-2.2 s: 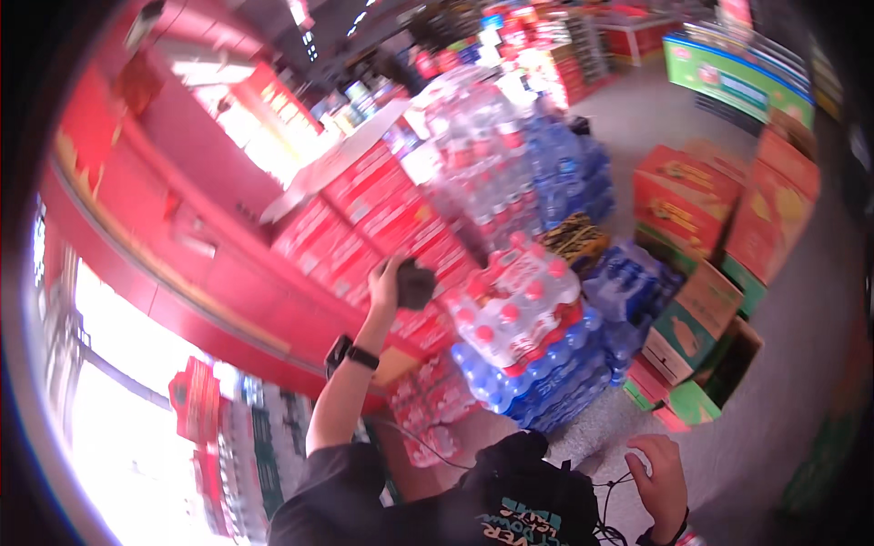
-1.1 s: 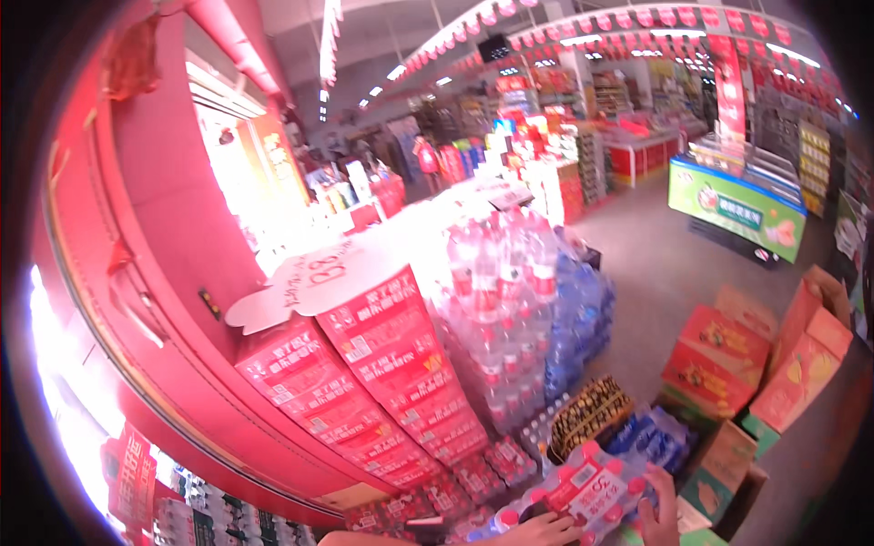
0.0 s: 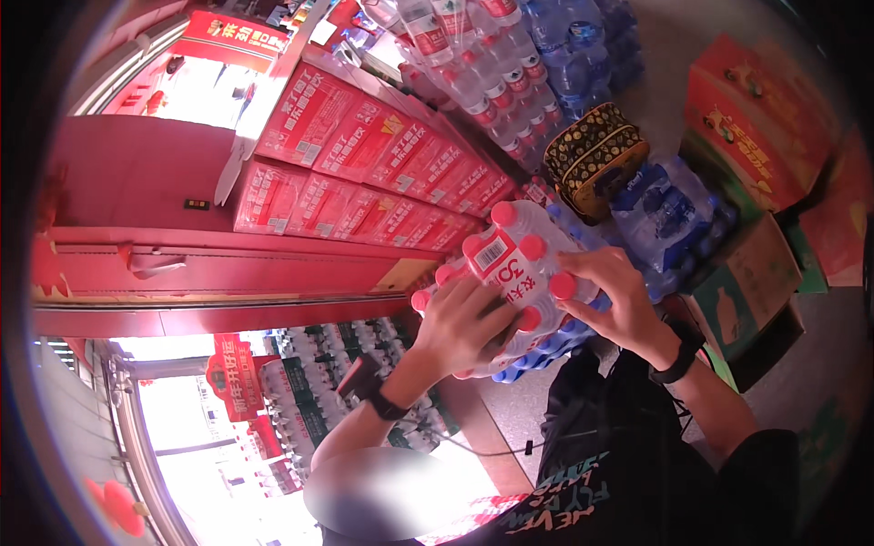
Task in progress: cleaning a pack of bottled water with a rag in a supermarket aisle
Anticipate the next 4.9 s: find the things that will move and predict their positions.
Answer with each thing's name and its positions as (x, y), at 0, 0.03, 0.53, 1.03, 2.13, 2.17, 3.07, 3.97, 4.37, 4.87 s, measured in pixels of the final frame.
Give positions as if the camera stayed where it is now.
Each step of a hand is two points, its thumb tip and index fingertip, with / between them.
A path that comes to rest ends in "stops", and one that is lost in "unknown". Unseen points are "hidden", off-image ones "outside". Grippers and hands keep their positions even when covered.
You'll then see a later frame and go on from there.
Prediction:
dark grey rag: (497, 308) (508, 304) (455, 361) (518, 266) (411, 336) (411, 337) (498, 372) (536, 364) (544, 376) (542, 381)
shrink-wrapped pack of red-capped water bottles: (503, 284) (504, 285) (501, 291) (499, 296) (455, 320) (455, 320) (516, 285) (507, 286) (508, 285) (514, 283)
left hand: (514, 317)/(515, 309) (523, 306)/(523, 298) (479, 364)/(473, 352) (536, 269)/(531, 258) (397, 310)/(407, 296) (389, 309)/(408, 286) (454, 244)/(473, 234) (445, 241)/(464, 236) stops
right hand: (568, 300)/(570, 264) (566, 302)/(569, 267) (571, 306)/(571, 273) (572, 299)/(571, 271) (504, 336)/(497, 286) (480, 357)/(463, 301) (487, 376)/(483, 378) (518, 381)/(520, 373) (533, 382)/(533, 373) (533, 384)/(526, 368)

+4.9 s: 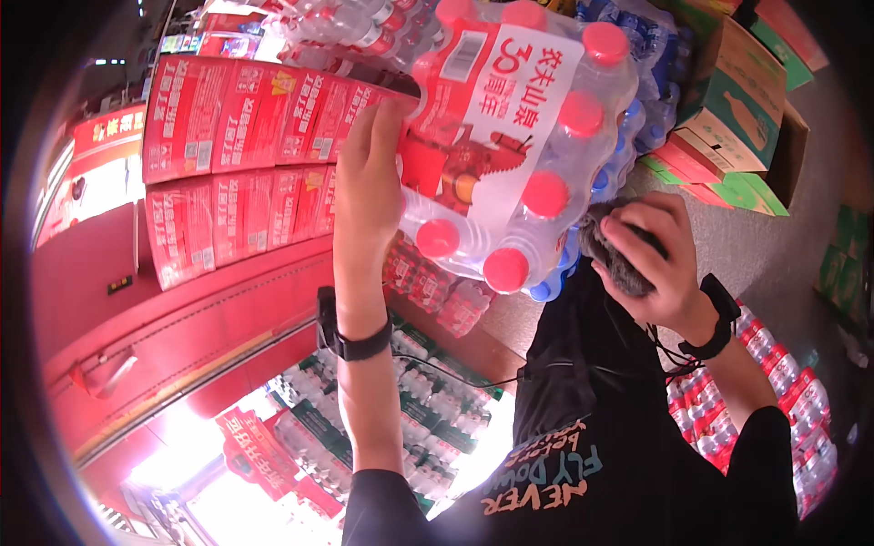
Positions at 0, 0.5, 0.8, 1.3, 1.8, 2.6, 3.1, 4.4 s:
dark grey rag: (621, 250) (620, 265) (590, 287) (666, 196) (589, 229) (610, 171) (555, 264) (478, 91)
shrink-wrapped pack of red-capped water bottles: (508, 136) (509, 136) (503, 132) (502, 128) (502, 135) (501, 136) (506, 137) (497, 153)
left hand: (387, 116)/(407, 105) (394, 88)/(401, 94) (393, 86)/(398, 88) (390, 96)/(398, 97) (394, 120)/(408, 110) (389, 121)/(402, 111) (382, 119)/(404, 112) (398, 118)/(416, 114)
right hand: (603, 267)/(597, 233) (612, 273)/(607, 256) (578, 287)/(551, 303) (652, 204)/(646, 187) (568, 225)/(555, 241) (560, 200)/(568, 186) (551, 263)/(543, 277) (491, 121)/(465, 77)

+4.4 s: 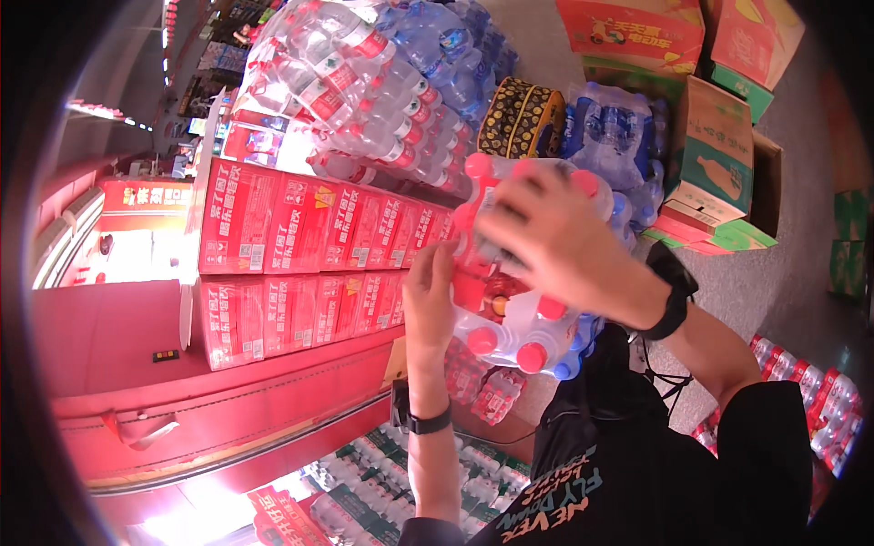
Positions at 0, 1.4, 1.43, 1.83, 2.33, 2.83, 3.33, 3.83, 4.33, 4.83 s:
dark grey rag: (503, 232) (503, 186) (502, 190) (540, 200) (545, 204) (490, 301) (508, 146) (489, 286) (526, 193) (517, 186)
shrink-wrapped pack of red-capped water bottles: (519, 273) (511, 276) (511, 276) (511, 276) (530, 260) (536, 250) (535, 269) (526, 265) stops
left hand: (442, 246)/(454, 240) (438, 268)/(429, 255) (453, 272)/(435, 257) (594, 212)/(508, 169) (558, 201)/(539, 189) (512, 298)/(486, 287) (532, 145)/(516, 139) (503, 268)/(491, 269) (547, 190)/(534, 190) (518, 166)/(503, 171)
right hand: (513, 252)/(494, 225) (523, 214)/(478, 185) (524, 214)/(477, 181) (593, 190)/(513, 147) (592, 200)/(570, 165) (597, 206)/(576, 179) (583, 201)/(583, 181) (585, 197)/(592, 175) (579, 202)/(580, 179) (577, 196)/(588, 175)

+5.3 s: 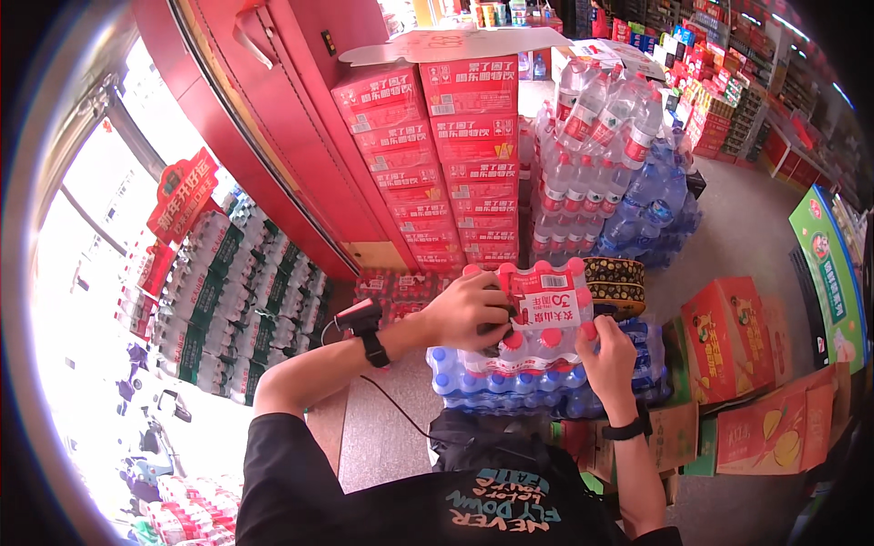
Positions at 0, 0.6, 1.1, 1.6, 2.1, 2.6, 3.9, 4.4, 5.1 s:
dark grey rag: (493, 325) (583, 326) (518, 282) (562, 298) (532, 293) (502, 288) (556, 265) (532, 286) (507, 334)
shrink-wrapped pack of red-capped water bottles: (526, 317) (523, 322) (523, 315) (524, 317) (526, 319) (521, 317) (522, 321) (522, 321) (551, 329)
left hand: (501, 325)/(499, 320) (618, 320)/(612, 314) (526, 284)/(523, 273) (561, 312)/(562, 302) (610, 292)/(603, 279) (510, 295)/(505, 287) (572, 234)/(577, 246) (509, 245)/(522, 229) (487, 279)/(505, 281)
right hand: (580, 332)/(595, 335) (577, 342)/(597, 320) (576, 341)/(592, 335) (578, 339)/(594, 331) (581, 340)/(596, 332) (575, 343)/(590, 339) (556, 324)/(595, 264) (521, 290)/(533, 261) (489, 349)/(497, 332)

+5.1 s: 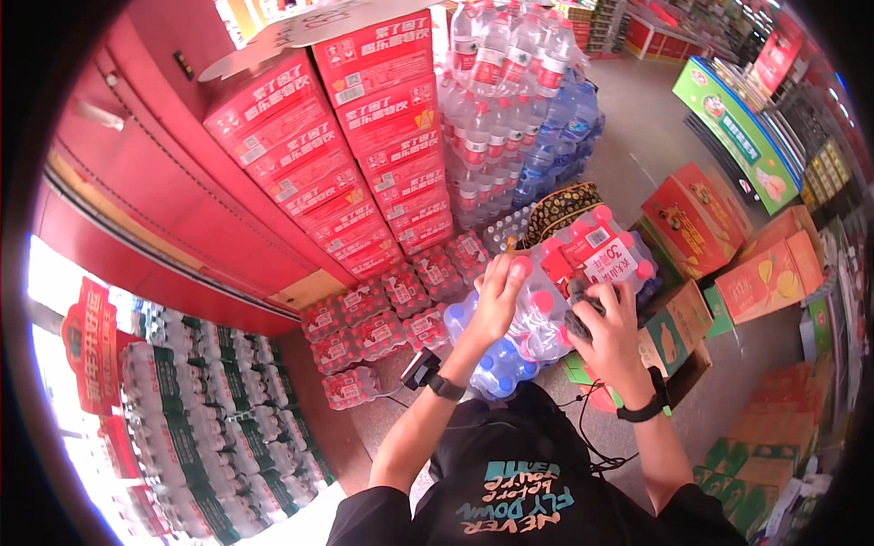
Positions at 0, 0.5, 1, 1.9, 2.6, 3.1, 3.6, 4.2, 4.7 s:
dark grey rag: (583, 310) (549, 259) (556, 324) (648, 261) (573, 330) (620, 298) (632, 283) (599, 314) (639, 283)
shrink-wrapped pack of red-capped water bottles: (574, 280) (580, 288) (572, 283) (549, 286) (520, 283) stops
left hand: (519, 265)/(526, 257) (513, 273)/(524, 254) (470, 299)/(479, 286) (502, 333)/(514, 337) (497, 313)/(508, 317) (495, 315)/(503, 316) (489, 316)/(490, 307) (510, 311)/(507, 309) (502, 318)/(501, 313)
right hand: (570, 333)/(576, 314) (537, 277)/(544, 255) (548, 341)/(546, 322) (635, 275)/(651, 241) (573, 351)/(571, 348) (610, 308)/(611, 303) (619, 294)/(623, 286) (587, 325)/(590, 325) (626, 285)/(639, 268)

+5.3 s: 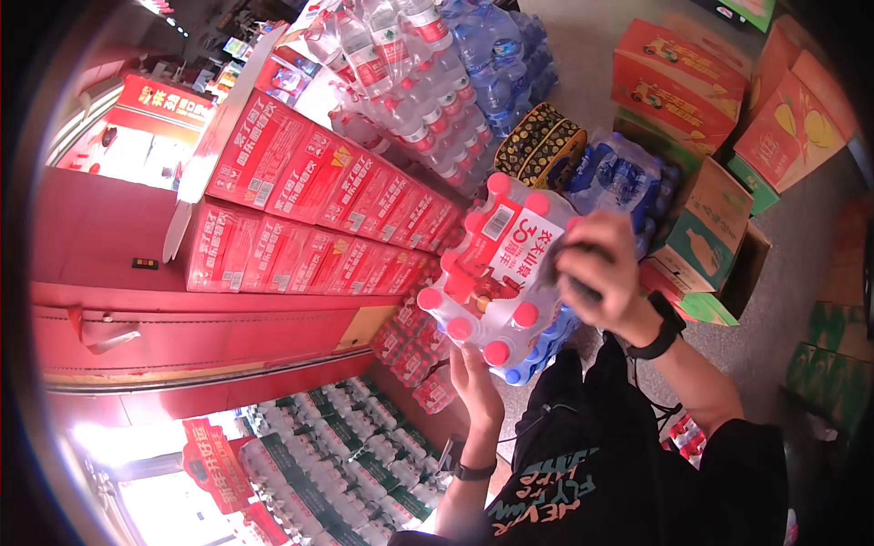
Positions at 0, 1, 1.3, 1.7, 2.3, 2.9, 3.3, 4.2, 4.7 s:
dark grey rag: (576, 268) (629, 218) (539, 202) (518, 205) (530, 205) (462, 280) (570, 181) (565, 220) (551, 216)
shrink-wrapped pack of red-capped water bottles: (503, 270) (509, 274) (491, 300) (496, 280) (503, 275) (480, 275) (509, 269) (512, 282) (506, 280)
left hand: (461, 345)/(472, 334) (450, 349)/(466, 332) (437, 359)/(455, 343) (447, 354)/(469, 352) (492, 354)/(497, 351) (508, 354)/(511, 355) (500, 359)/(502, 360) (477, 390)/(428, 373) (475, 386)/(435, 371)
right hand: (561, 278)/(560, 262) (616, 203)/(627, 196) (533, 242)/(529, 194) (536, 234)/(518, 219) (550, 243)/(499, 216) (463, 286)/(452, 257) (551, 175)/(563, 159) (565, 232)/(561, 207) (556, 229)/(548, 200)

